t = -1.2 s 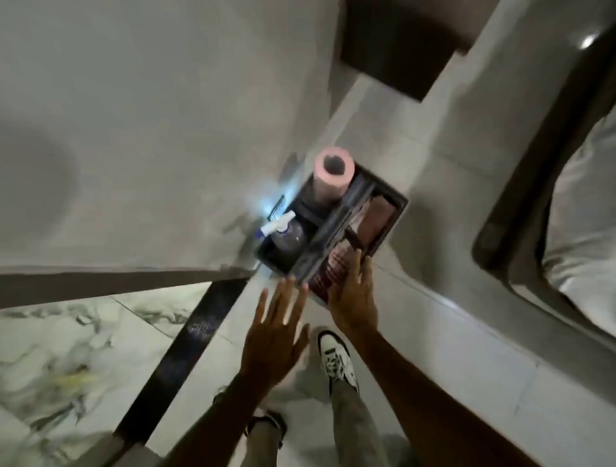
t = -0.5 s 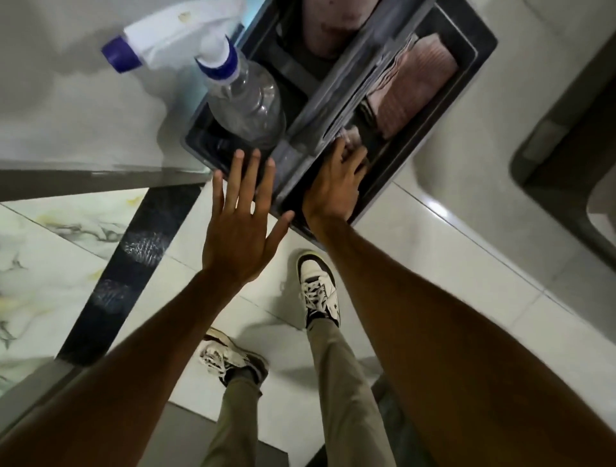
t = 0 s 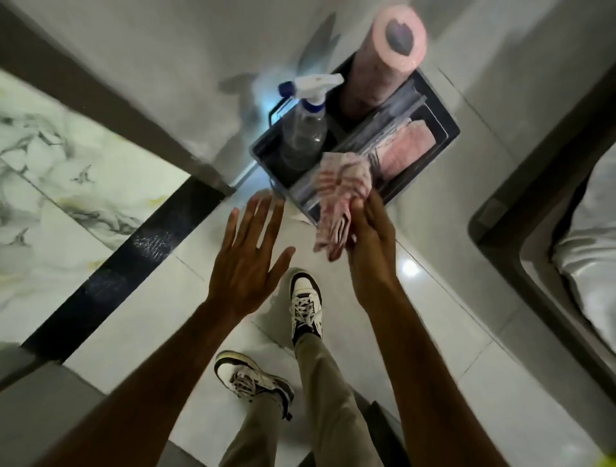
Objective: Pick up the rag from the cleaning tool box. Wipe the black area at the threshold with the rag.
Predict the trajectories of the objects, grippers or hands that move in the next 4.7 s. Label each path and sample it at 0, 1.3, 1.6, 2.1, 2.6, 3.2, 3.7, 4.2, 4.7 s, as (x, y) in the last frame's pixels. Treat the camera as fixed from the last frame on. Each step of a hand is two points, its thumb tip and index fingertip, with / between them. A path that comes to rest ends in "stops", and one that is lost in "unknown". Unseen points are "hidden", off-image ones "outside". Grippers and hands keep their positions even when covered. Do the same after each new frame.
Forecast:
red and white checked rag: (340, 195) (155, 211) (191, 207) (182, 210) (196, 211) (161, 225) (157, 232) (129, 254) (108, 273)
left hand: (293, 246)/(275, 202) (180, 289)/(161, 276) (178, 286)/(159, 273) (176, 285)/(158, 273) (175, 286)/(156, 274) (168, 287)/(146, 279) (161, 310)/(142, 303) (153, 324)/(134, 317) (143, 328)/(122, 328)
right hand: (358, 206)/(347, 184) (159, 230)/(152, 213) (194, 222)/(194, 207) (184, 224)/(183, 208) (193, 223)/(198, 205) (158, 239)/(158, 220) (157, 246)/(156, 229) (133, 270)/(127, 253) (117, 287)/(102, 274)

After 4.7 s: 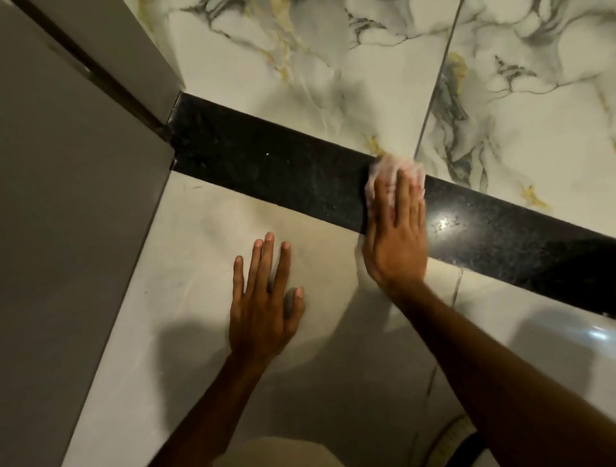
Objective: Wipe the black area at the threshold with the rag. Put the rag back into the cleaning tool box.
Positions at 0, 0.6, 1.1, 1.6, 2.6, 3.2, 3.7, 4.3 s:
red and white checked rag: (395, 182) (337, 142) (296, 124) (287, 143) (546, 235) (558, 231) hidden hidden
left hand: (296, 284)/(279, 245) (255, 285)/(234, 251) (249, 286)/(226, 251) (248, 287)/(225, 251) (388, 321)/(393, 273) (419, 328)/(430, 283) unknown
right hand: (373, 209)/(388, 173) (312, 167)/(329, 132) (278, 149)/(287, 109) (281, 186)/(277, 138) (510, 249)/(550, 223) (515, 247)/(560, 224) unknown

